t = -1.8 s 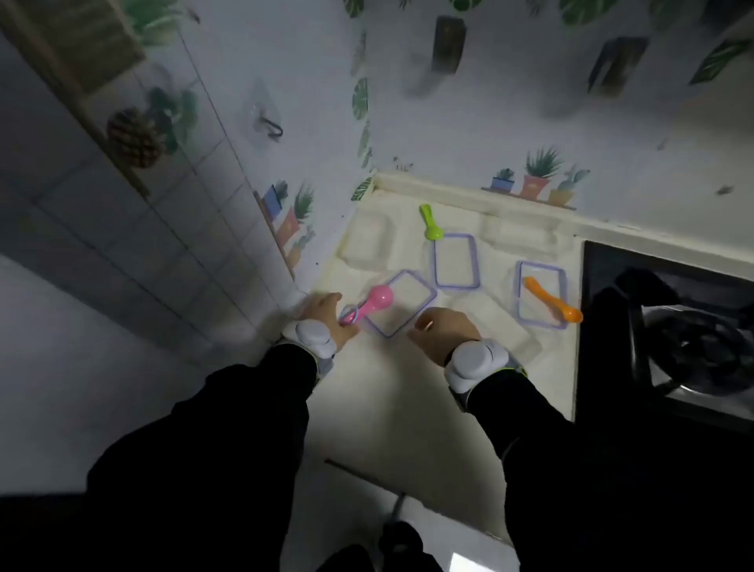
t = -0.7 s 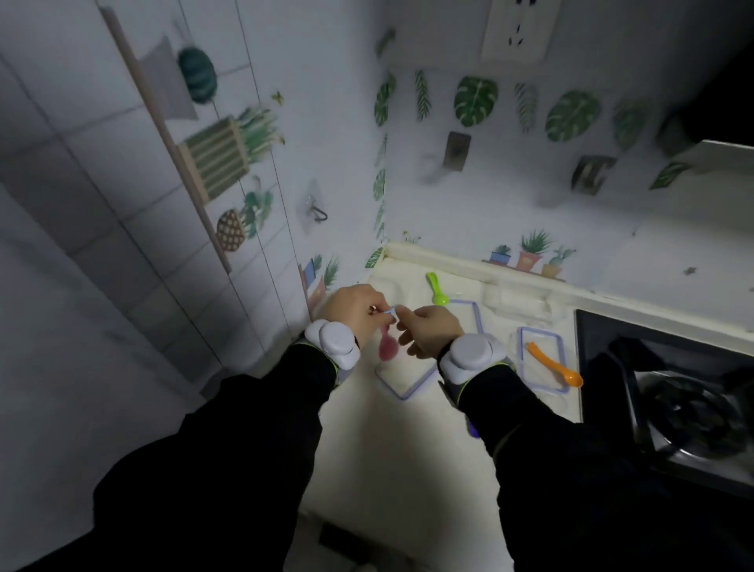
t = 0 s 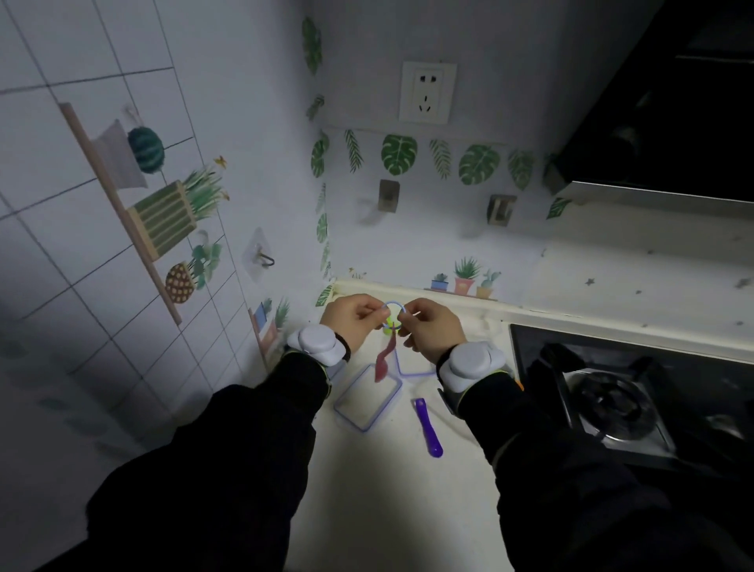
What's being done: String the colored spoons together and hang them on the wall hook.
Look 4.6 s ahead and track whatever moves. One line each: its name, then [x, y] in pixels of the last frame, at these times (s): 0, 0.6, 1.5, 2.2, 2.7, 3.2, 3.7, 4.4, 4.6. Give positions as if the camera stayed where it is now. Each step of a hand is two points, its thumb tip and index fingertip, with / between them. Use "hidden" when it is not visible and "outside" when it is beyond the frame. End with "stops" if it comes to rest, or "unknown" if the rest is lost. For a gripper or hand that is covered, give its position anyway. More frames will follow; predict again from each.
pink measuring spoon with blue ring: [384, 357] [393, 354] [403, 345] [374, 323] [370, 328] [359, 324] [341, 354] [356, 371] [355, 367]
green measuring spoon: [390, 322] [390, 322] [390, 322] [390, 322] [390, 322] [378, 311] [379, 331] [396, 334] [394, 318]
left hand: [386, 313]/[387, 316] [393, 310]/[394, 308] [391, 299]/[395, 297] [366, 307]/[365, 305] [349, 296]/[355, 297] [347, 298]/[351, 298] [349, 314]/[351, 316] [347, 335]/[356, 334] [344, 322]/[356, 332]
right hand: [401, 312]/[400, 320] [403, 320]/[410, 308] [395, 321]/[395, 321] [390, 324]/[389, 324] [388, 323]/[392, 315] [380, 318]/[381, 310] [389, 329]/[383, 332] [406, 312]/[412, 320] [406, 303]/[413, 304]

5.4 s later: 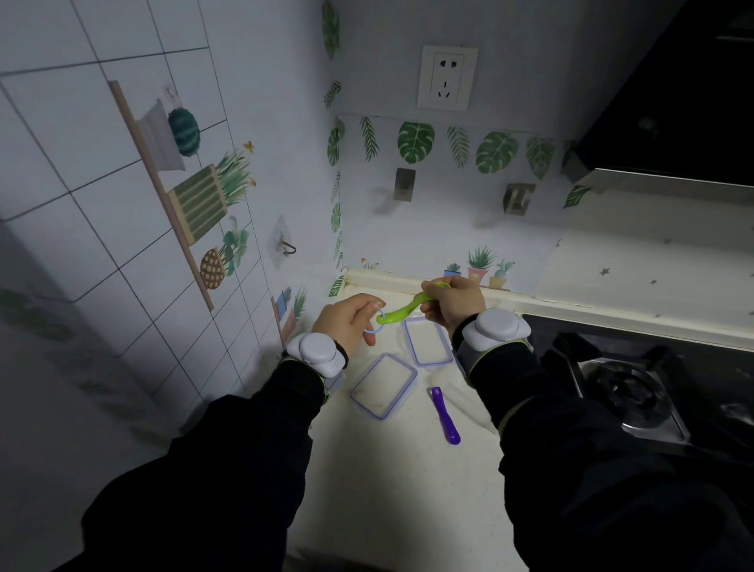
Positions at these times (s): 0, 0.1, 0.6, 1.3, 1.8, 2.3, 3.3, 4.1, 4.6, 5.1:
pink measuring spoon with blue ring: [369, 335] [370, 331] [397, 334] [386, 394] hidden hidden hidden hidden [360, 369] [368, 378]
green measuring spoon: [409, 307] [410, 310] [419, 341] [396, 395] [446, 362] [434, 370] hidden hidden [364, 361] [374, 375]
orange measuring spoon: [508, 361] [508, 361] [508, 361] [508, 361] [508, 361] [506, 358] [405, 322] [390, 350] [377, 361] [381, 368]
left hand: [371, 300]/[383, 305] [371, 296]/[384, 303] [389, 294]/[401, 301] [401, 343]/[409, 348] [464, 310]/[471, 323] [442, 326]/[452, 335] [367, 304]/[377, 308] [365, 320]/[375, 329] [360, 321]/[370, 324] [364, 334]/[373, 332]
right hand: [423, 286]/[430, 289] [425, 292]/[432, 295] [438, 350]/[435, 353] [449, 415]/[452, 413] [501, 363]/[503, 367] [496, 346]/[511, 364] [425, 319]/[403, 317] [413, 341]/[388, 341] [438, 401]/[436, 404] [445, 417]/[448, 412]

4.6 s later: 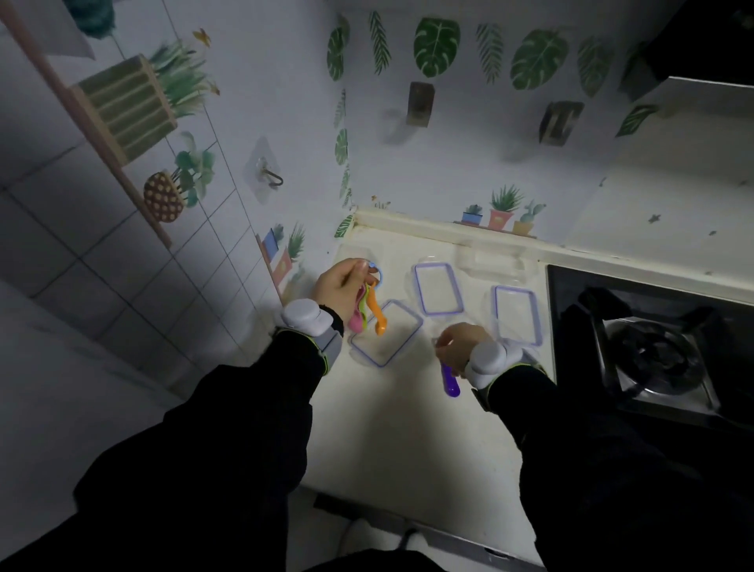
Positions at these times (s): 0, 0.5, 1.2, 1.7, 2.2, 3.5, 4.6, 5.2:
pink measuring spoon with blue ring: [357, 315] [364, 326] hidden hidden hidden [344, 265] [192, 184] outside
green measuring spoon: [363, 307] [373, 323] hidden hidden hidden [356, 257] [204, 154] outside
orange measuring spoon: [376, 308] [380, 315] [344, 285] [349, 276] [353, 288] [360, 258] [220, 153] outside
purple measuring spoon: [449, 376] [445, 361] [388, 276] [390, 261] [382, 262] [365, 251] [234, 139] outside
left hand: [359, 264]/[371, 267] [363, 278]/[374, 277] [344, 253]/[358, 260] [347, 244]/[358, 249] [349, 222]/[359, 226] [355, 193]/[360, 196] unknown
right hand: [441, 353]/[439, 355] [448, 367]/[452, 362] [409, 280]/[400, 281] [411, 261]/[403, 260] [400, 265]/[393, 262] [357, 201]/[358, 215] outside unknown

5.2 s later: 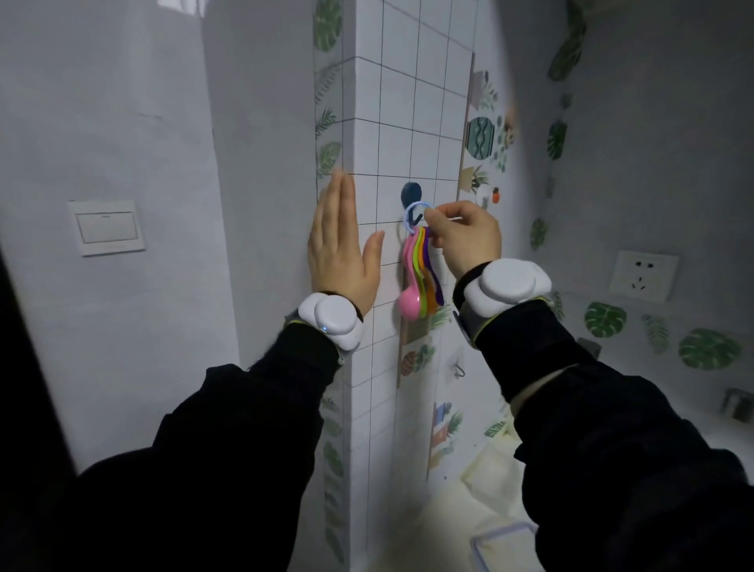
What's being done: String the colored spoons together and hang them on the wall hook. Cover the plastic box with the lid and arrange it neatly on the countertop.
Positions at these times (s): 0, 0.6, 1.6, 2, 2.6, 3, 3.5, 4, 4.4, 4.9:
pink measuring spoon with blue ring: [410, 283] [409, 302] stops
green measuring spoon: [422, 276] [417, 294] stops
orange measuring spoon: [428, 275] [422, 293] stops
purple measuring spoon: [434, 271] [425, 287] stops
clear lid with blue rim: [509, 550] [509, 550] [509, 550] [509, 550] [509, 550] [509, 550] [509, 550] [520, 558] [531, 547] [617, 565]
left hand: [376, 228]/[341, 176] [373, 232]/[342, 183] [553, 494]/[554, 503] [610, 562]/[610, 565] outside outside outside outside [529, 557]/[525, 555] [575, 536]/[571, 529]
right hand: [425, 209]/[427, 217] [427, 237]/[425, 237] [591, 470]/[596, 470] outside outside outside outside outside outside [646, 564]/outside

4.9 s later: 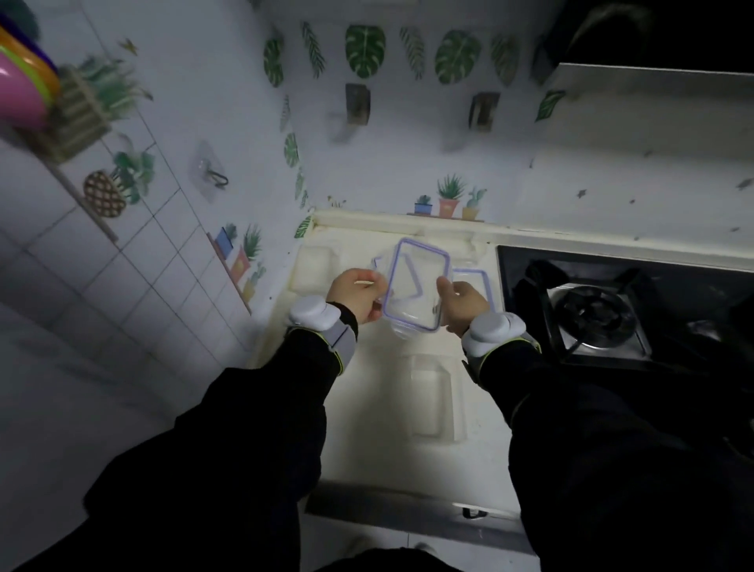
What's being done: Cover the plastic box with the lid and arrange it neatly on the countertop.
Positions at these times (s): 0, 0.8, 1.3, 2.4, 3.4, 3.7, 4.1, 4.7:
clear plastic box: [435, 399] [435, 399] [436, 401] [437, 398] [285, 387] [266, 369] [279, 355] [279, 355]
clear lid with blue rim: [417, 285] [435, 394] [436, 397] [437, 394] [283, 384] [264, 365] [278, 352] [278, 352]
left hand: [385, 284]/[381, 281] [421, 391]/[403, 388] [424, 390]/[402, 374] [449, 460]/[399, 368] [303, 432]/[256, 365] [287, 389]/[257, 352] [310, 292]/[294, 272] [314, 282]/[305, 281]
right hand: [435, 274]/[438, 297] [448, 384]/[471, 393] [446, 387]/[473, 396] [435, 383]/[436, 355] [289, 372]/[300, 344] [277, 357]/[300, 321] [331, 297]/[352, 284] [329, 282]/[352, 285]

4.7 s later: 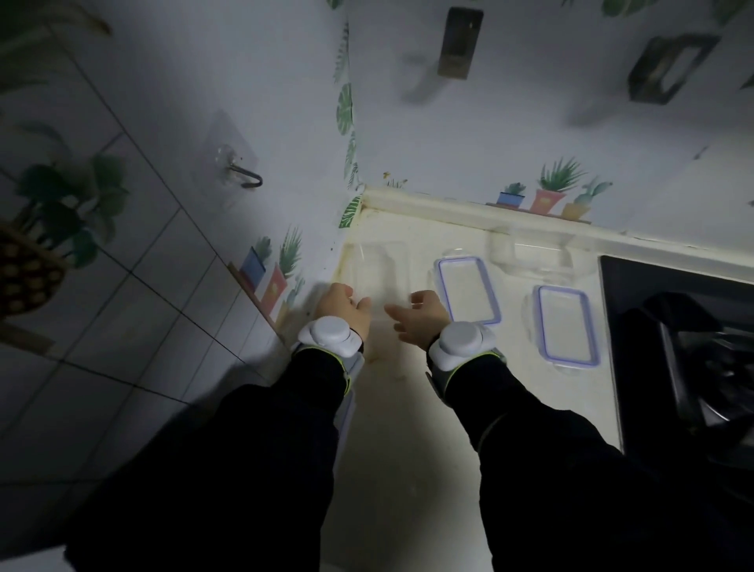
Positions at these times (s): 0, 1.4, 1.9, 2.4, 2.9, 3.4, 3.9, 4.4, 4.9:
clear plastic box: [379, 281] [515, 481] [515, 481] [515, 481] [515, 481] [515, 481] [515, 481] [517, 481] [514, 487]
clear lid with blue rim: [468, 290] [468, 290] [466, 290] [470, 301] [483, 290] [517, 404] [517, 474] [513, 472] [510, 478]
left hand: [365, 299]/[352, 292] [475, 372]/[458, 375] [460, 304]/[442, 284] [431, 308]/[431, 285] [460, 278]/[449, 285] [496, 382]/[476, 364] [494, 447]/[468, 423] [485, 442]/[477, 408] [493, 450]/[477, 414]
right hand: [385, 302]/[410, 301] [533, 393]/[546, 413] [497, 309]/[505, 298] [507, 305]/[499, 293] [533, 272]/[533, 286] [564, 394]/[585, 417] [567, 465]/[591, 494] [552, 477]/[586, 493] [546, 484]/[584, 499]

